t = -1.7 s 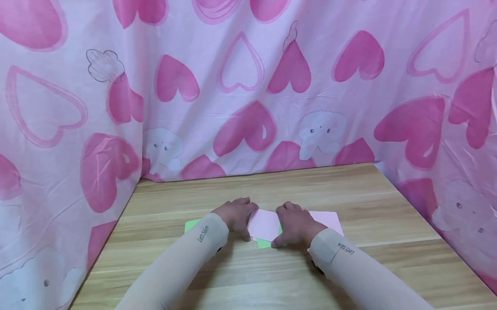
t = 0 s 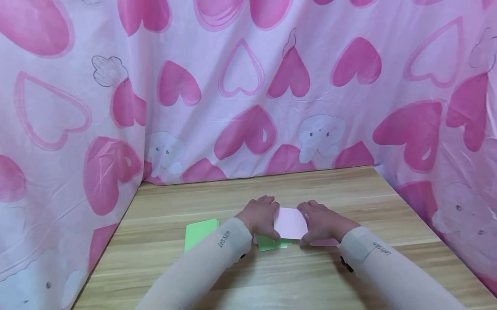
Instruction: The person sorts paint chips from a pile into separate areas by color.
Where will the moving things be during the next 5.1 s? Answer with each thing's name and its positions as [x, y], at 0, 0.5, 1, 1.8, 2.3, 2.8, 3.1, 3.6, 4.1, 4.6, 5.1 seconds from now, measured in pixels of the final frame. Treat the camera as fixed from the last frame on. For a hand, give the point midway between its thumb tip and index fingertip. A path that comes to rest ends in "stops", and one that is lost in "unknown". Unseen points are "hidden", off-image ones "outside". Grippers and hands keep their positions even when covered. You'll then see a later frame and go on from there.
pink paint chip: [290, 223] [315, 225] [326, 227] [324, 227] [318, 224] stops
green paint chip: [269, 242] [269, 242] [269, 242] [269, 242] [269, 242] [269, 242] [269, 242] [265, 234] stops
left hand: [281, 225] [304, 229] [315, 232] [315, 233] [286, 223] [261, 220] [257, 227] [261, 237] stops
right hand: [300, 228] [324, 231] [335, 233] [336, 234] [325, 229] [299, 228] [286, 231] [281, 234] [282, 235] [283, 234] [281, 231]

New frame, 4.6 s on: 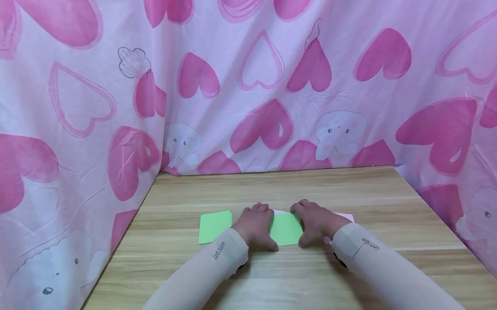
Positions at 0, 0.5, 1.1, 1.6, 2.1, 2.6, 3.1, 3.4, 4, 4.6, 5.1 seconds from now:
green paint chip: [285, 229] [284, 227] [268, 224] [244, 224] [220, 224] [213, 225] [213, 224] [216, 225] [224, 227] stops
pink paint chip: [279, 212] [279, 212] [279, 212] [279, 212] [279, 212] [279, 212] [279, 212] [279, 212] [279, 212] [279, 212] [286, 226]
left hand: [276, 233] [275, 231] [259, 228] [236, 228] [212, 229] [203, 231] [204, 231] [206, 231] [229, 226] [268, 224] [276, 227]
right hand: [296, 230] [295, 228] [280, 224] [256, 223] [233, 226] [224, 229] [225, 229] [228, 229] [257, 220] [298, 229] [297, 231]

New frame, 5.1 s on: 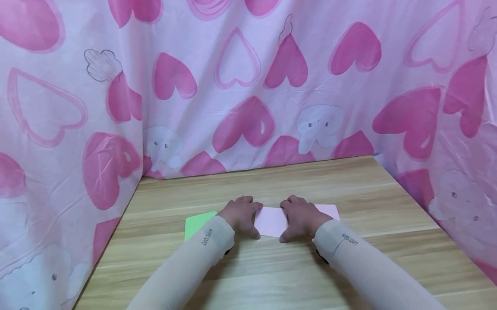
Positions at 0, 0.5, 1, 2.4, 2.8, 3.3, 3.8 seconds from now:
pink paint chip: [271, 221] [269, 223] [268, 223] [281, 217] [301, 216] [316, 217] [322, 216]
left hand: [261, 223] [262, 222] [262, 225] [273, 217] [291, 216] [306, 217] [315, 219]
right hand: [282, 226] [282, 227] [281, 227] [292, 221] [311, 220] [326, 221] [336, 223]

